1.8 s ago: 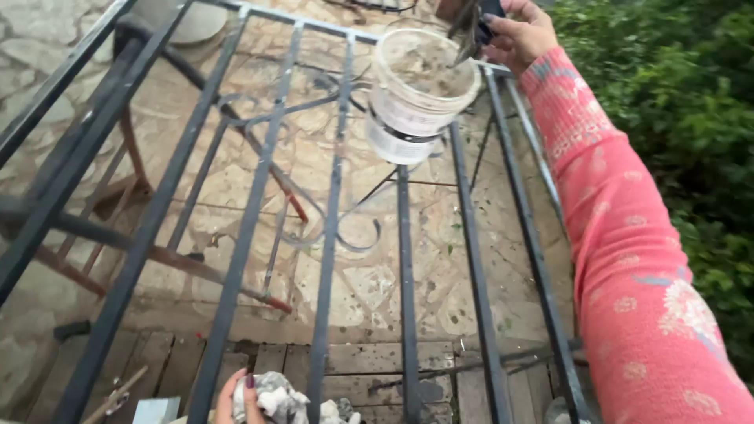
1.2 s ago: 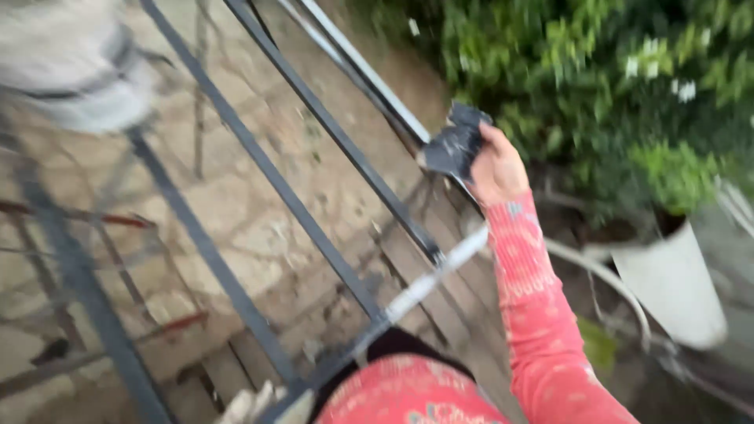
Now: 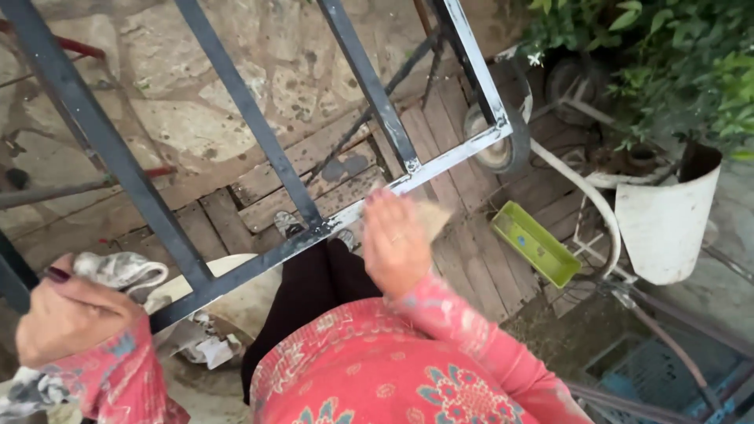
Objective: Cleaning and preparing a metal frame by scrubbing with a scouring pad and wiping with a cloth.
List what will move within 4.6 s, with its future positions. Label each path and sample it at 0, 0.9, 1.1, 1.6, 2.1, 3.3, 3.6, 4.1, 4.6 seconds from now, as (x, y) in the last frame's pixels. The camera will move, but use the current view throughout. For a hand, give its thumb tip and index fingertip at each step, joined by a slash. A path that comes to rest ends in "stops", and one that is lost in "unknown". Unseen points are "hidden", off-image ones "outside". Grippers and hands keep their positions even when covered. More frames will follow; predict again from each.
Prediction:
dark and tan scouring pad: (422, 217) (423, 187) (416, 202) (393, 208) (415, 196) (396, 210) (395, 235) (398, 222) (402, 215)
stained grey-white cloth: (100, 283) (148, 274) (152, 277) (152, 285) (158, 290) (146, 289) stops
left hand: (50, 281)/(76, 269) (121, 273)/(138, 251) (130, 277)/(144, 253) (126, 273)/(147, 266) (138, 273)/(146, 263) (120, 263)/(130, 281) (122, 261)/(119, 298) (122, 260)/(127, 287) (127, 257)/(121, 291)
right hand: (366, 226)/(365, 207) (413, 197)/(421, 180) (399, 210)/(402, 191) (392, 211)/(399, 199) (407, 207)/(425, 183) (366, 214)/(373, 195) (390, 226)/(397, 202) (376, 218)/(383, 198) (381, 203)/(376, 207)

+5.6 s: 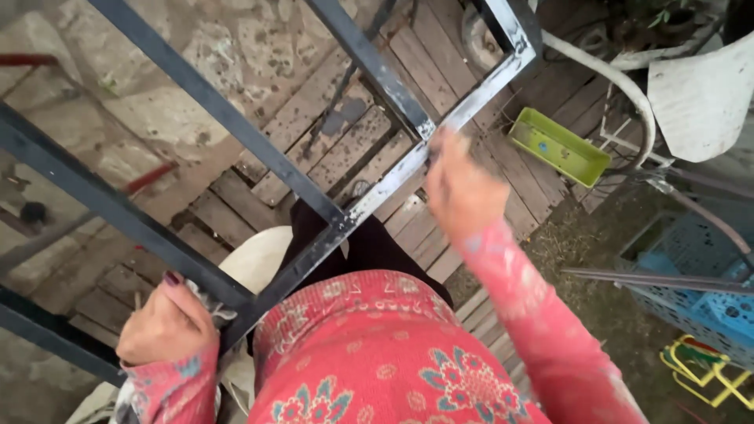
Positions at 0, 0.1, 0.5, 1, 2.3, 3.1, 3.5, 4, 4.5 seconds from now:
dark and tan scouring pad: (443, 148) (449, 148) (429, 161) (404, 177) (413, 174) (422, 181) (401, 190) (435, 162) (457, 92)
stained grey-white cloth: (205, 306) (203, 306) (205, 308) (201, 302) (133, 391) (143, 415) outside (146, 405) (180, 286)
left hand: (168, 277)/(183, 307) (165, 279)/(182, 316) (161, 274)/(176, 312) (157, 278)/(177, 306) (194, 267)/(202, 277) (177, 263)/(192, 292) (155, 269)/(182, 309) (114, 257)/(161, 296) (70, 224)/(93, 262)
right hand: (435, 176)/(439, 145) (444, 153)/(448, 131) (407, 171)/(432, 147) (400, 192)/(407, 198) (394, 179)/(403, 171) (400, 196)/(402, 170) (401, 198)/(406, 203) (435, 151)/(443, 149) (434, 114)/(426, 97)

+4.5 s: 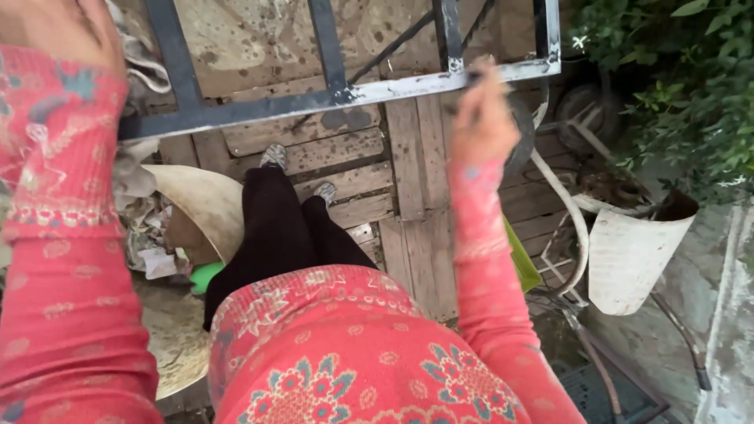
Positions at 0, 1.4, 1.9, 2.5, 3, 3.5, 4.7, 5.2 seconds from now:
dark and tan scouring pad: (481, 80) (533, 75) (459, 95) (489, 104) (382, 104) (386, 122) (425, 113) (445, 102)
stained grey-white cloth: (132, 118) hidden (94, 143) (111, 138) outside (10, 139) (17, 136) (34, 134)
right hand: (458, 84)/(454, 77) (524, 84)/(538, 65) (451, 92)/(461, 79) (458, 103)/(448, 73) (386, 115)/(391, 86) (405, 126)/(388, 97) (404, 126)/(413, 106) (428, 99)/(443, 106)

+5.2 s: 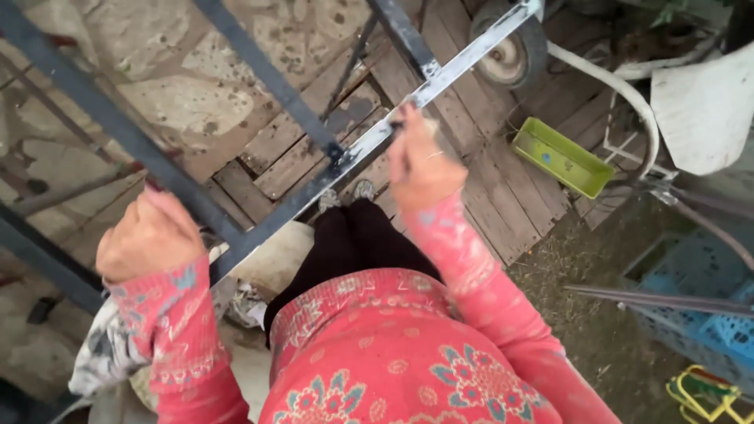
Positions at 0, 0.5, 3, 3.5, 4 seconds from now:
dark and tan scouring pad: (415, 125) (422, 132) (365, 193) (377, 193) (374, 188)
stained grey-white cloth: (106, 347) (113, 353) (121, 355) stops
left hand: (147, 195)/(163, 232) (147, 204)/(159, 242) (166, 205)/(177, 239) (171, 205)/(183, 238) (170, 204)/(174, 221)
right hand: (397, 129)/(414, 131) (408, 141)/(430, 140) (407, 212)/(360, 200) (390, 181)/(388, 149) (396, 183)/(380, 143)

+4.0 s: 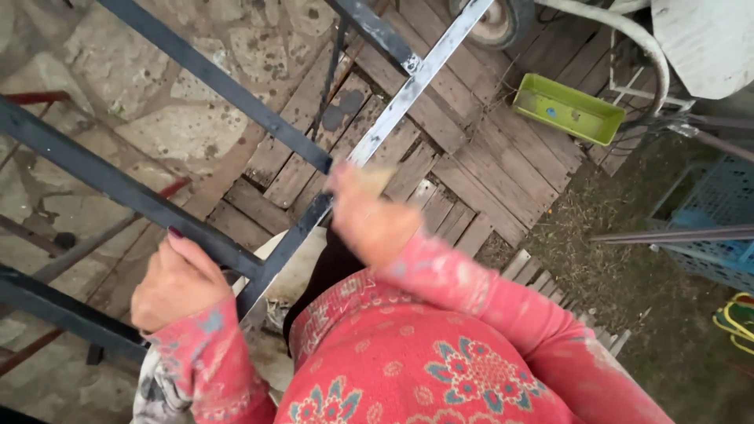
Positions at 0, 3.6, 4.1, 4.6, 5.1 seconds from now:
dark and tan scouring pad: (365, 180) (381, 103) (406, 69) (383, 132) (505, 13)
stained grey-white cloth: (158, 386) (176, 330) stops
right hand: (387, 171)/(363, 133) (402, 123)/(360, 96) (395, 120)/(373, 92) (420, 119)/(376, 100) (481, 40)/(473, 42)

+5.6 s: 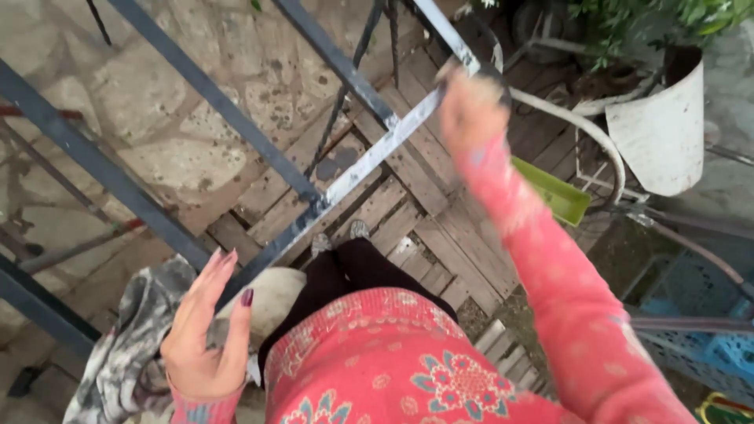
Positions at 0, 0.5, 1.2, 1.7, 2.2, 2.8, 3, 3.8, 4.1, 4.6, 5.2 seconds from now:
dark and tan scouring pad: (469, 82) (481, 92) (355, 191) (404, 149) (353, 210) (319, 195) (290, 220) (321, 214) (327, 230) (306, 214) (329, 234)
left hand: (240, 296)/(230, 264) (255, 295)/(246, 260) (265, 295)/(260, 259) (266, 289)/(261, 255) (272, 280)/(266, 249) (243, 211)/(216, 178) (260, 200)/(222, 168) (264, 217)/(222, 195) (248, 227)/(206, 207) (242, 227)/(200, 209) (235, 228)/(189, 213)
right hand: (446, 99)/(448, 79) (453, 92)/(452, 74) (364, 208)/(363, 179) (417, 188)/(382, 154) (377, 240)/(342, 196) (327, 205)/(322, 211) (294, 234)/(283, 234) (328, 220)/(316, 218) (335, 236)/(320, 236) (319, 228)/(310, 230) (319, 225)/(306, 229)

